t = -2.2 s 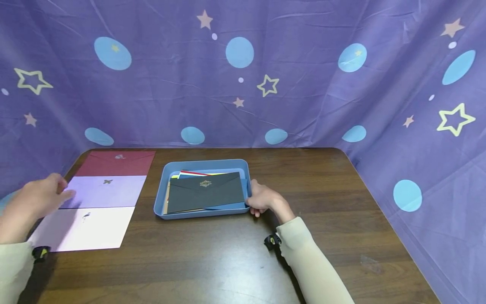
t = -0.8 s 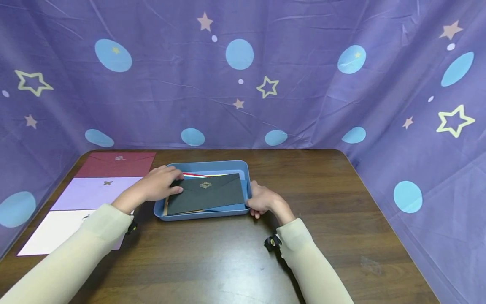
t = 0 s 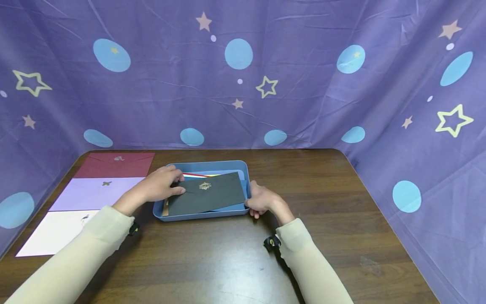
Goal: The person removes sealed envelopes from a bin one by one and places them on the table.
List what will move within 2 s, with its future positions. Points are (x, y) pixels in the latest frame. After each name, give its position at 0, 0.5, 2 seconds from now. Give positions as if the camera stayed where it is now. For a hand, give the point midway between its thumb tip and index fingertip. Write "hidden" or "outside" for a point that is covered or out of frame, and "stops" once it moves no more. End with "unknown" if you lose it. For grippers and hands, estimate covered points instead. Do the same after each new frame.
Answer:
left hand: (179, 186) (175, 185) (168, 182)

